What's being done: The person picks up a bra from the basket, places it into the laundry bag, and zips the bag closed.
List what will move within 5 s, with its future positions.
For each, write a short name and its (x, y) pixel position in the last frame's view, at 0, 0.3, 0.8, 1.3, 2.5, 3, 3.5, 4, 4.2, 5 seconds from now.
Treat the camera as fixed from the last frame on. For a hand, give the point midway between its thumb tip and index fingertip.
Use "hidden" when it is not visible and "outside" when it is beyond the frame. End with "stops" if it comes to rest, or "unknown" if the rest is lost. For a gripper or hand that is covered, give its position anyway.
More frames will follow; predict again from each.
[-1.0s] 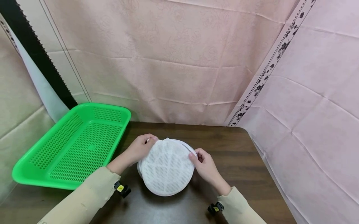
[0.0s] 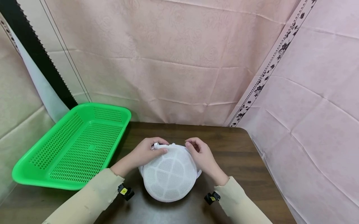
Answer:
left hand: (167, 149) (166, 149) (168, 150) (167, 151) (165, 150) (164, 150) (163, 148) (162, 147) (161, 146) (156, 143)
right hand: (184, 144) (177, 144) (174, 147) (177, 148) (179, 149) (181, 150) (183, 150) (185, 150) stops

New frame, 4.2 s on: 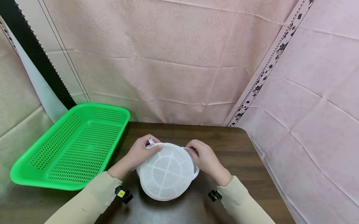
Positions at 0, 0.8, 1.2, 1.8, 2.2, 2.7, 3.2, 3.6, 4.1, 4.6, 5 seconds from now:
white round mesh laundry bag: (167, 171) (165, 167) (164, 168) (166, 172) (165, 172) (164, 171) (164, 169) (164, 169) (163, 166) stops
left hand: (160, 146) (155, 143) (158, 142) (166, 148) (164, 148) (161, 146) (159, 145) (158, 143) (156, 142) (154, 141) (153, 142)

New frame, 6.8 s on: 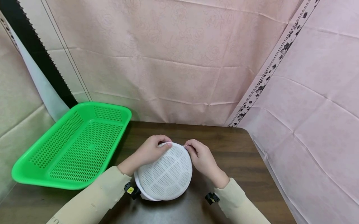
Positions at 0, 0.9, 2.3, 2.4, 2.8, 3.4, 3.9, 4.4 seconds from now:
left hand: (171, 145) (169, 144) (166, 143) (166, 143) (165, 143) (163, 143) (162, 141) (157, 138)

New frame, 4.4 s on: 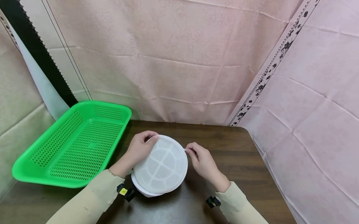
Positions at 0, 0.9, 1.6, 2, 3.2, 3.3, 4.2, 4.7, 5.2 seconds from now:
left hand: (157, 137) (154, 134) (151, 132) (151, 132) (176, 140) (176, 142) (172, 144) (170, 143) unknown

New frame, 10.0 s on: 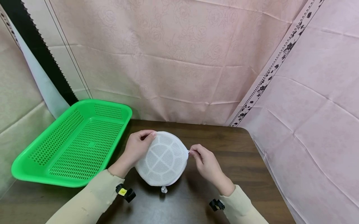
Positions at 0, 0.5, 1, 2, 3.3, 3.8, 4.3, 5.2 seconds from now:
white round mesh laundry bag: (162, 159) (162, 158) (162, 161) (159, 170) stops
left hand: (154, 133) (153, 133) (155, 136) (175, 149) (169, 147) (168, 146) (167, 146) (164, 143)

